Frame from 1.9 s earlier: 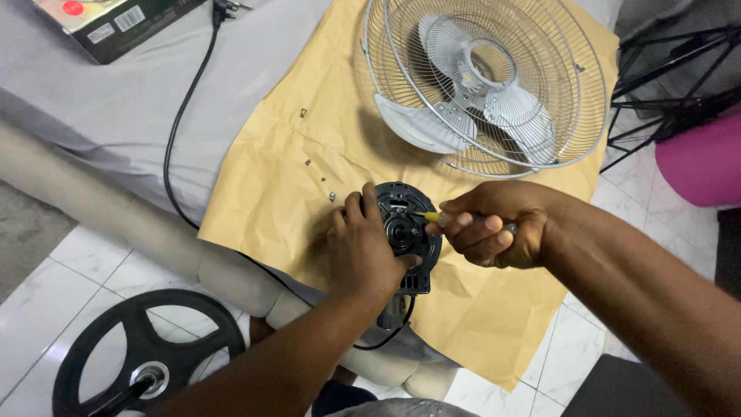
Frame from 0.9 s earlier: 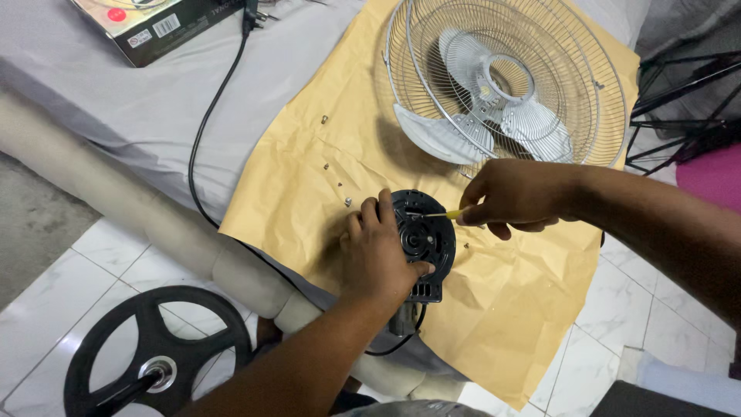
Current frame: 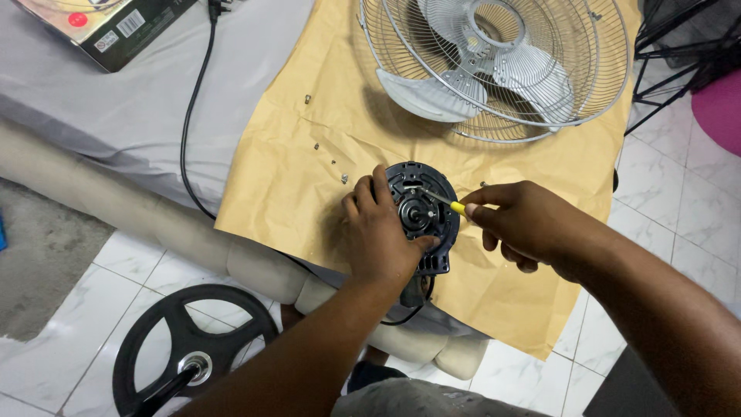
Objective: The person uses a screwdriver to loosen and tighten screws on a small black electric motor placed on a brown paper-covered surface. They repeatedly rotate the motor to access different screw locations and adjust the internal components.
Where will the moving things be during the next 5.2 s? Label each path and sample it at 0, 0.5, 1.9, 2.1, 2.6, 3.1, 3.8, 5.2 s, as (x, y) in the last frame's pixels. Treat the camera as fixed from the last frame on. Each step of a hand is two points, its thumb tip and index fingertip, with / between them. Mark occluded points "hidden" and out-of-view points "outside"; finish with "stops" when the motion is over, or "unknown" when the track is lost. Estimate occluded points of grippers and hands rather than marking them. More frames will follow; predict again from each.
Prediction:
screwdriver with yellow and clear handle: (461, 208) (459, 212) (459, 191) (453, 188) (472, 183) (451, 217) (446, 210) (501, 291)
small metal screw: hidden hidden hidden hidden hidden (425, 194) (413, 191) (495, 246)
left hand: (432, 243)/(379, 165) (432, 243)/(379, 165) (433, 245)/(379, 167) (432, 244)/(380, 168) (434, 246)/(381, 165) (429, 242)/(377, 162) (431, 240)/(377, 161) (429, 245)/(376, 181)
right hand: (465, 207)/(462, 219) (467, 200)/(466, 225) (466, 185)/(474, 202) (461, 191)/(463, 192) (483, 196)/(474, 176) (455, 218)/(445, 222) (452, 213)/(443, 215) (489, 295)/(490, 303)

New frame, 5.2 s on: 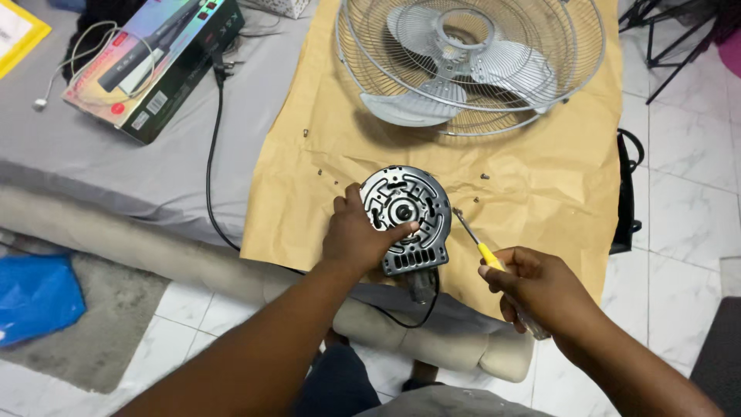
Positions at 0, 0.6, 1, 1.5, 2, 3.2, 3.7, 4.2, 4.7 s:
black electric fan motor with cord: (406, 217) (411, 213) (405, 211) (409, 201) (421, 199) (386, 196) (398, 176) (399, 161) (401, 161)
screwdriver with yellow and clear handle: (491, 258) (481, 214) (461, 204) (468, 174) (403, 208) (447, 199) (458, 173) (469, 178) (439, 190)
small metal screw: (457, 213) (483, 197) stops
left hand: (415, 230)/(359, 185) (393, 220)/(354, 205) (395, 208)/(353, 206) (377, 186)/(364, 206) (388, 173)/(394, 193) (378, 235)/(359, 259) (386, 185)/(411, 212) (388, 172)/(412, 184) (397, 166)/(407, 187)
right hand: (478, 263)/(485, 273) (450, 220)/(461, 226) (419, 219)/(449, 228) (425, 202)/(450, 199) (388, 227)/(399, 217) (430, 182)/(438, 211) (441, 175)/(444, 187) (447, 188)/(448, 181) (415, 195)/(420, 200)

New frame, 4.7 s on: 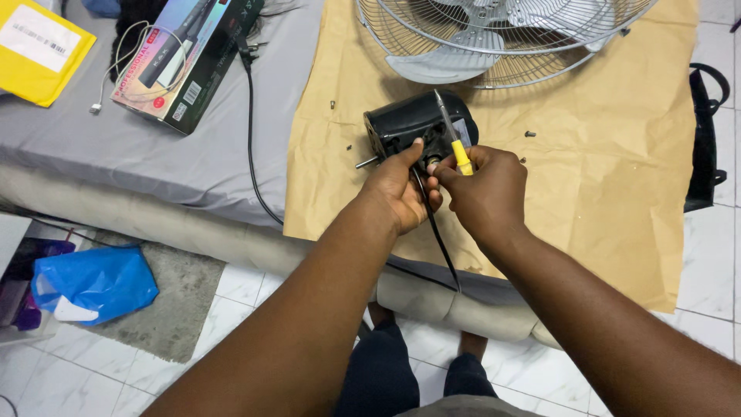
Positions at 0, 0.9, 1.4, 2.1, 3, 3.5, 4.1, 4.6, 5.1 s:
black electric fan motor with cord: (419, 131) (417, 132) (421, 139) (428, 144) (431, 153) (429, 152) (438, 159) (439, 148) (428, 147)
screwdriver with yellow and clear handle: (462, 158) (476, 161) (463, 168) (494, 198) (511, 199) (509, 199) (495, 143) (490, 118) (483, 116)
left hand: (418, 138)/(431, 158) (429, 144)/(432, 166) (435, 149)/(439, 173) (450, 185)/(461, 199) (468, 205)/(457, 214) (465, 206)/(458, 217) (374, 158)/(371, 161) (317, 96)/(318, 94) (362, 149)/(332, 113)
right hand: (435, 167)/(442, 171) (453, 175)/(455, 172) (446, 179)/(458, 176) (467, 200)/(461, 208) (496, 192)/(485, 206) (492, 192)/(483, 203) (466, 123)/(463, 126) (463, 100)/(463, 106) (461, 95)/(455, 101)

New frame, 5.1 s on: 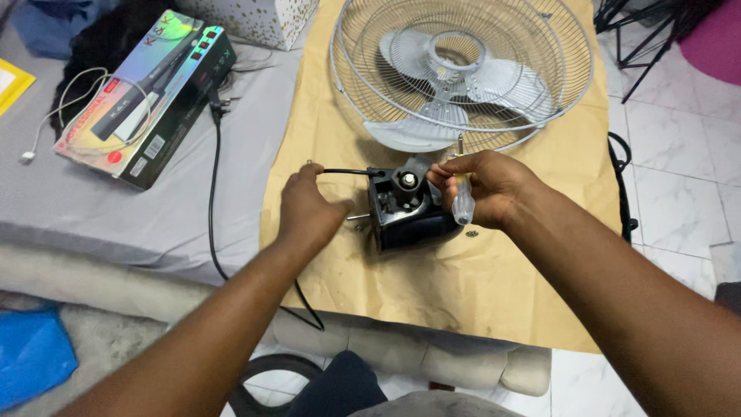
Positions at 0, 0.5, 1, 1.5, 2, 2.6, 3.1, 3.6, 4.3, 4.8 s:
black electric fan motor with cord: (412, 205) (405, 205) (416, 203) (415, 205) (420, 219) (410, 212) (409, 211) (417, 209) (419, 177) (415, 180)
screwdriver with yellow and clear handle: (462, 182) (452, 179) (469, 234) (467, 251) (480, 255) (459, 208) (462, 208) (472, 210) (465, 145) (467, 157)
left hand: (349, 204)/(320, 168) (401, 172)/(382, 166) (387, 192)/(410, 160) (379, 197)/(379, 152) (383, 240)/(365, 217) (380, 224)/(380, 216) (380, 223)/(379, 218) (385, 225)/(375, 199) (399, 219)/(377, 152) (385, 208)/(381, 168)
right hand: (444, 162)/(437, 166) (437, 199)/(438, 180) (456, 240)/(455, 197) (452, 260)/(454, 213) (474, 269)/(466, 232) (424, 214)/(466, 211) (427, 207)/(451, 228) (436, 208)/(461, 232) (431, 146)/(462, 177) (437, 148)/(458, 183)

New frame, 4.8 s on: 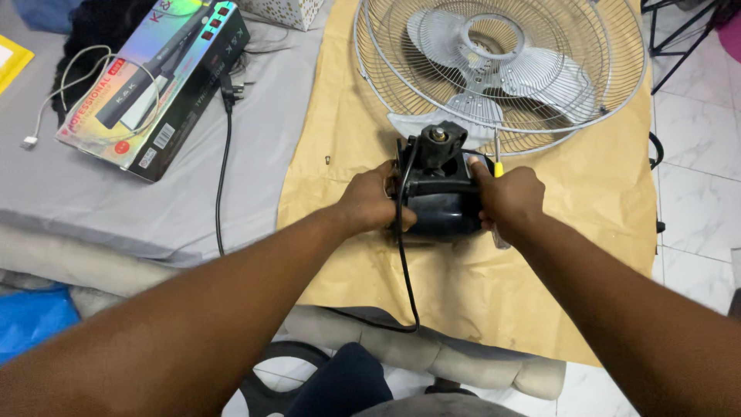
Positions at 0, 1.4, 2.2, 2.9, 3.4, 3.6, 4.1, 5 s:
black electric fan motor with cord: (441, 191) (443, 262) (465, 254) (461, 251) (467, 248) (475, 252) (475, 248) (477, 254)
screwdriver with yellow and clear handle: (499, 170) (469, 200) (531, 240) (526, 221) (534, 228) (534, 232) (530, 234) (513, 219)
left hand: (408, 221)/(404, 175) (437, 244)/(424, 250) (456, 249)/(418, 201) (471, 226)/(428, 209) (503, 218)/(461, 209) (516, 222)/(440, 198) (507, 222)/(436, 187) (504, 213)/(487, 225)
right hand: (467, 158)/(487, 197) (435, 230)/(465, 240) (478, 252)/(517, 252) (487, 249)/(512, 232) (492, 255)/(522, 239) (495, 261)/(523, 248) (487, 262)/(521, 254) (497, 267)/(513, 235)

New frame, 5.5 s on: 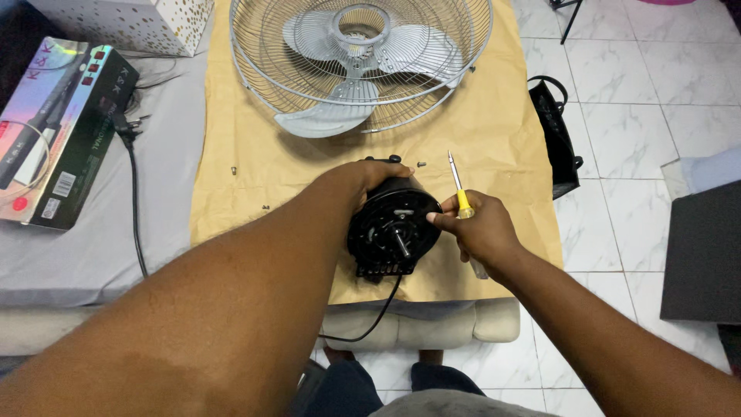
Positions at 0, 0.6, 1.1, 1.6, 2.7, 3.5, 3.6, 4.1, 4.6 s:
black electric fan motor with cord: (394, 222) (398, 202) (377, 187) (368, 194) (351, 194) (361, 198) (363, 197) (374, 201) (380, 209)
screwdriver with yellow and clear handle: (463, 204) (464, 190) (444, 151) (427, 159) (405, 155) (401, 136) (406, 135) (418, 131) (425, 153)
left hand: (412, 169)/(392, 191) (350, 182)/(337, 192) (343, 185)/(328, 187) (355, 198)/(307, 195) (348, 190)/(322, 199) (363, 204)/(297, 190) (363, 199)/(298, 189) (334, 170)/(321, 191) (341, 179)/(318, 190)
right hand: (431, 218)/(443, 215) (429, 189)/(449, 205) (410, 158)/(425, 166) (390, 185)/(412, 184) (377, 186)/(398, 172) (372, 179)/(396, 159) (377, 177)/(400, 159) (392, 151)/(415, 159) (402, 176)/(414, 172)

